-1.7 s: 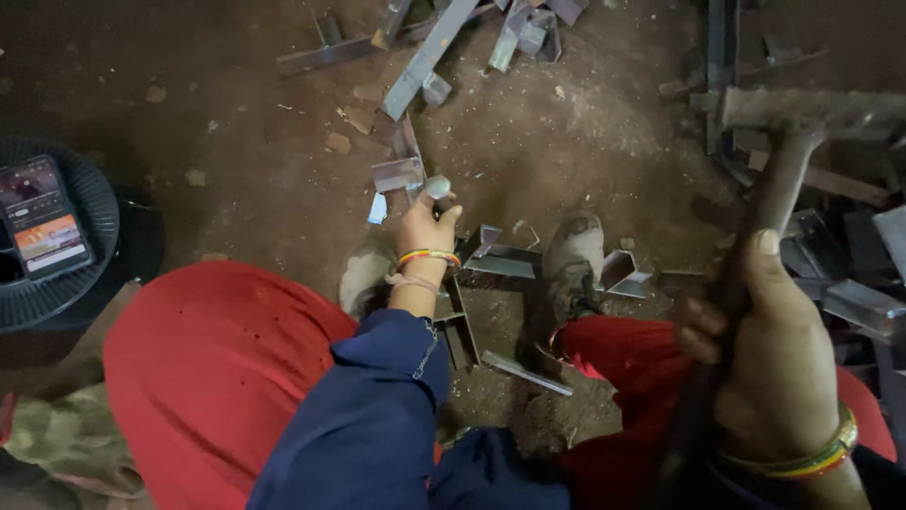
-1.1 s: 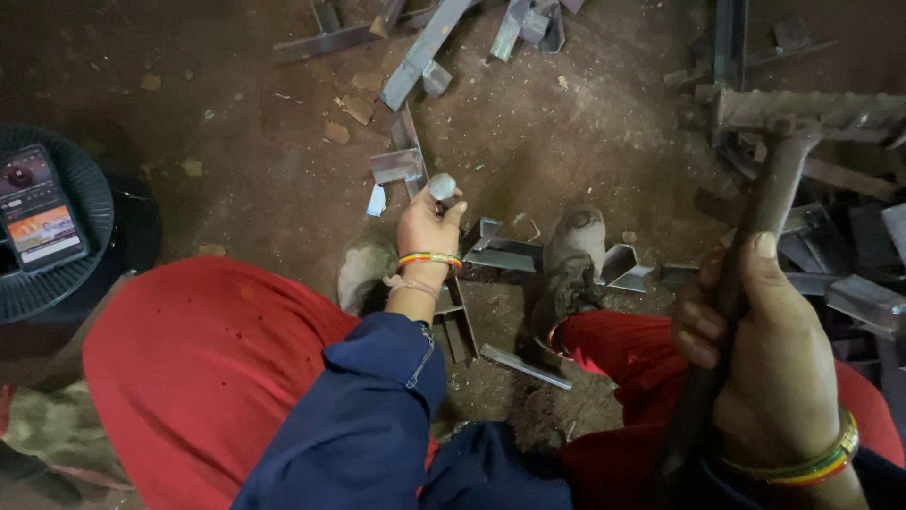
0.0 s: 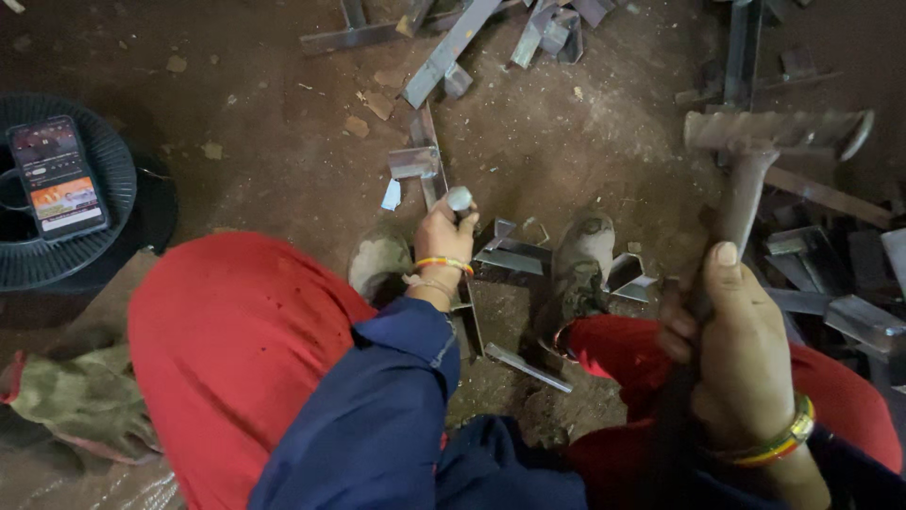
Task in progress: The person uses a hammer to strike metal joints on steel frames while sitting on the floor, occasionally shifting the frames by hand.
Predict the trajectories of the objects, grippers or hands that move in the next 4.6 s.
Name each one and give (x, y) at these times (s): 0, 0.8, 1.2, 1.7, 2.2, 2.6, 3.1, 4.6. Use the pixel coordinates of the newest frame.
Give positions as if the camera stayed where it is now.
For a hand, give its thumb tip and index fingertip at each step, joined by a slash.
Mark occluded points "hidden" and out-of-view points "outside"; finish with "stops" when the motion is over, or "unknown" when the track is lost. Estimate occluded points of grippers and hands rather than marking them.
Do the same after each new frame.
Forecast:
hammer with ribbed rebar head: (738, 213) (695, 172) (518, 220) (630, 186) (627, 185) (624, 183) (638, 170) (529, 229)
round-headed steel chisel: (457, 205) (465, 202) (465, 204) (450, 202) (454, 196) (450, 194) (470, 200) (479, 193)
right hand: (728, 248)/(689, 278) (685, 244)/(654, 270) (533, 265)/(557, 272) (618, 243)/(612, 272) (614, 246)/(610, 275) (612, 246)/(610, 275) (618, 243)/(615, 268) (535, 273)/(561, 277)

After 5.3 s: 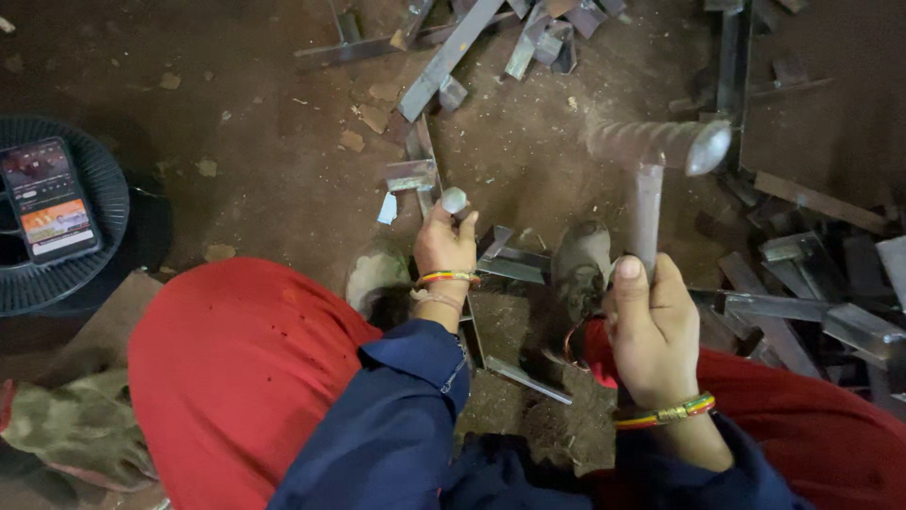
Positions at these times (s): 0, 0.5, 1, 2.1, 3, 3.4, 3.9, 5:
hammer with ribbed rebar head: (644, 205) (620, 209) (513, 239) (667, 196) (522, 228) (520, 235) (677, 186) (627, 194)
round-headed steel chisel: (453, 207) (455, 207) (474, 214) (458, 212) (461, 214) (478, 210) (470, 207) (470, 210)
left hand: (475, 213)/(458, 198) (475, 214)/(458, 196) (489, 220)/(475, 199) (477, 217)/(459, 199) (478, 217)/(462, 200) (492, 215)/(479, 196) (483, 220)/(468, 198) (485, 220)/(471, 198)
right hand: (628, 258)/(620, 287) (606, 264)/(602, 290) (532, 281)/(562, 286) (646, 259)/(634, 283) (528, 270)/(549, 281) (528, 274)/(554, 286) (659, 242)/(637, 261) (619, 253)/(598, 269)

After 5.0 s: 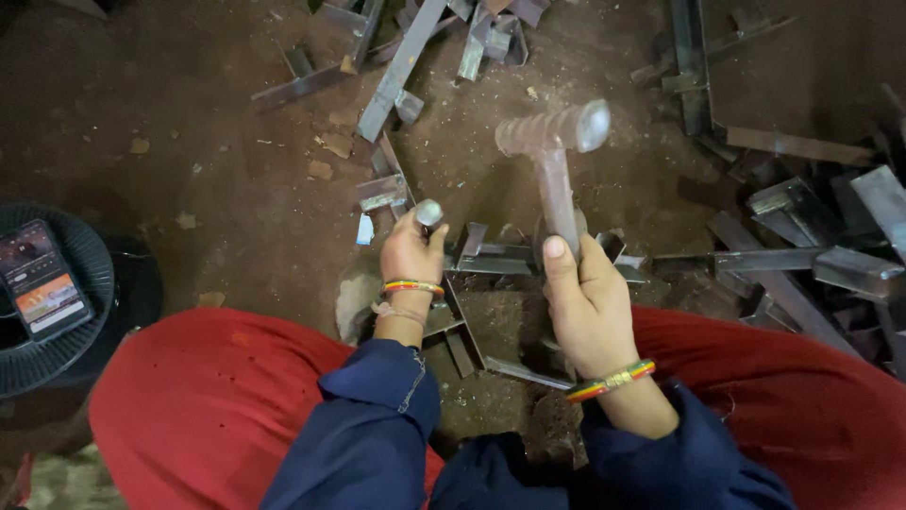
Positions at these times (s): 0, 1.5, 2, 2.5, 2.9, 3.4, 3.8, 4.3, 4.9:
hammer with ribbed rebar head: (553, 181) (584, 181) (517, 221) (576, 189) (613, 199) (532, 201) (548, 194) (554, 185) (530, 181)
round-headed steel chisel: (428, 220) (432, 228) (404, 219) (406, 208) (438, 211) (421, 215) (402, 211) (411, 207) (440, 208)
left hand: (445, 227)/(426, 208) (447, 235)/(435, 221) (429, 226)/(417, 216) (433, 216)/(420, 205) (454, 220)/(434, 206) (444, 222)/(429, 208) (435, 211)/(407, 205) (442, 210)/(429, 206) (462, 214)/(437, 217)
right hand: (555, 243)/(544, 261) (577, 256)/(560, 264) (527, 274)/(541, 291) (567, 253)/(564, 280) (592, 265)/(578, 246) (536, 252)/(545, 279) (551, 250)/(544, 275) (554, 244)/(552, 273) (533, 237)/(548, 242)

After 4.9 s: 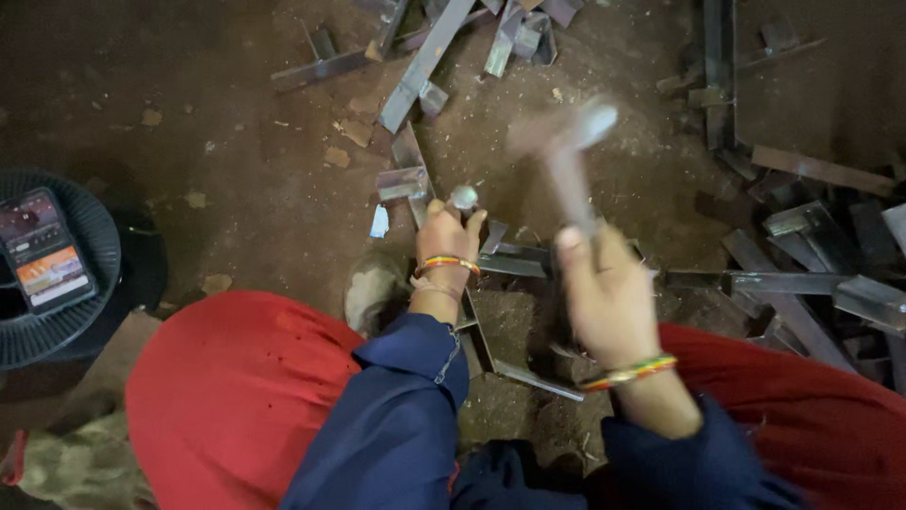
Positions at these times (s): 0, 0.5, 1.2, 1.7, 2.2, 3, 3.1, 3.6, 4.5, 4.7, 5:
hammer with ribbed rebar head: (568, 181) (565, 201) (617, 179) (623, 178) (807, 198) outside outside outside (557, 231) (658, 195) (696, 213)
round-headed steel chisel: (463, 204) (440, 208) (439, 216) (447, 248) (373, 252) (410, 232) (407, 228) (498, 204) (492, 214) (497, 203) (553, 200)
angle-steel frame with welded tabs: (527, 262) (527, 262) (527, 262) (527, 262) (527, 262) (539, 250) (540, 254) (550, 260) stops
left hand: (484, 212)/(458, 213) (471, 210)/(450, 209) (464, 216)/(454, 208) (466, 242)/(458, 233) (399, 235)/(388, 239) (435, 238)/(426, 225) (438, 235)/(429, 222) (508, 217)/(505, 198) (501, 225)/(489, 206) (508, 219)/(504, 194) (545, 216)/(545, 192)
right hand: (568, 237)/(579, 244) (564, 252)/(573, 276) (606, 241)/(591, 262) (608, 231)/(597, 264) (771, 254)/(722, 283) outside/(830, 312) outside/(826, 313) outside/(832, 330) (558, 263)/(554, 291) (639, 256)/(613, 282) (677, 264)/(648, 291)

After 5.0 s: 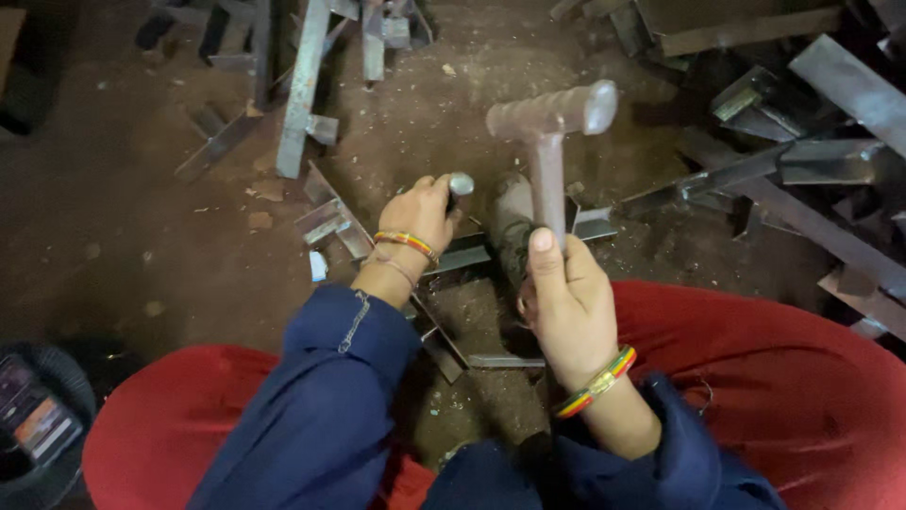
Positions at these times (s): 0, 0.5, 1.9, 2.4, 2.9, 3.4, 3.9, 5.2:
hammer with ribbed rebar head: (548, 173) (597, 177) (574, 167) (518, 216) (576, 168) (567, 179) (503, 202) (580, 163)
round-headed steel chisel: (457, 191) (471, 182) (469, 188) (464, 196) (462, 188) (455, 191) (455, 204) (411, 188)
left hand: (456, 210)/(447, 186) (461, 212)/(457, 182) (455, 219)/(450, 198) (458, 222)/(450, 204) (452, 215)/(448, 189) (452, 222)/(442, 196) (445, 231)/(438, 206) (437, 205)/(404, 188)
right hand: (546, 237)/(536, 272) (582, 239)/(564, 268) (566, 225)/(557, 252) (519, 231)/(535, 258) (575, 220)/(555, 254) (560, 218)/(546, 253) (517, 235)/(523, 265) (579, 210)/(561, 245)

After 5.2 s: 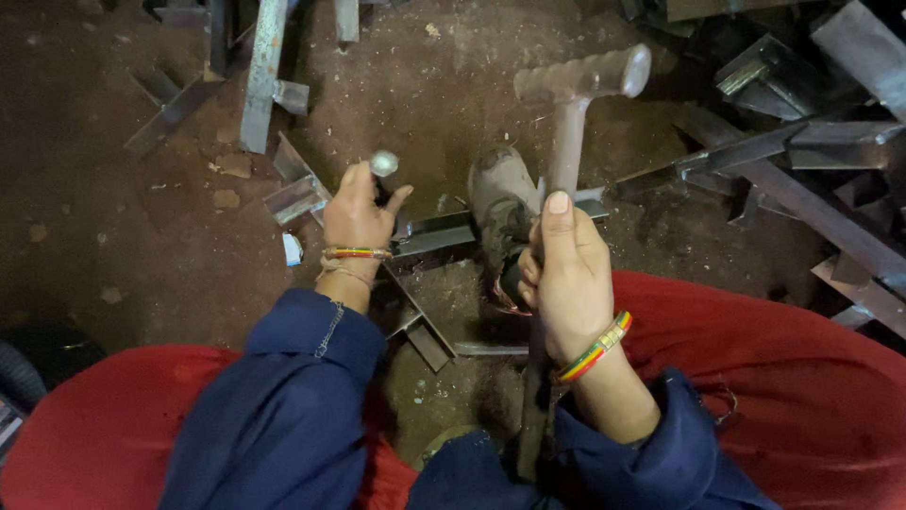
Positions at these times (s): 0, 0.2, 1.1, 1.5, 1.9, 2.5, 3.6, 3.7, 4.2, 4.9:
hammer with ribbed rebar head: (565, 146) (560, 131) (500, 127) (517, 120) (489, 147) (435, 184) (526, 127) (483, 169) (458, 224) (503, 159)
round-headed steel chisel: (382, 171) (389, 172) (396, 174) (401, 171) (394, 167) (388, 174) (371, 202) (373, 203) (385, 202) (369, 198)
left hand: (411, 190)/(375, 172) (412, 190)/(378, 171) (416, 195)/(390, 175) (420, 192)/(393, 175) (417, 188)/(391, 165) (414, 192)/(388, 171) (393, 208)/(368, 197) (393, 207)/(367, 194) (402, 205)/(378, 193) (390, 200)/(365, 189)
right hand: (564, 198)/(545, 236) (534, 210)/(520, 238) (504, 193)/(499, 226) (517, 199)/(506, 229) (493, 211)/(498, 237) (453, 224)/(482, 241) (534, 219)/(520, 258) (499, 237)/(495, 267) (470, 257)/(478, 240) (503, 240)/(496, 263)

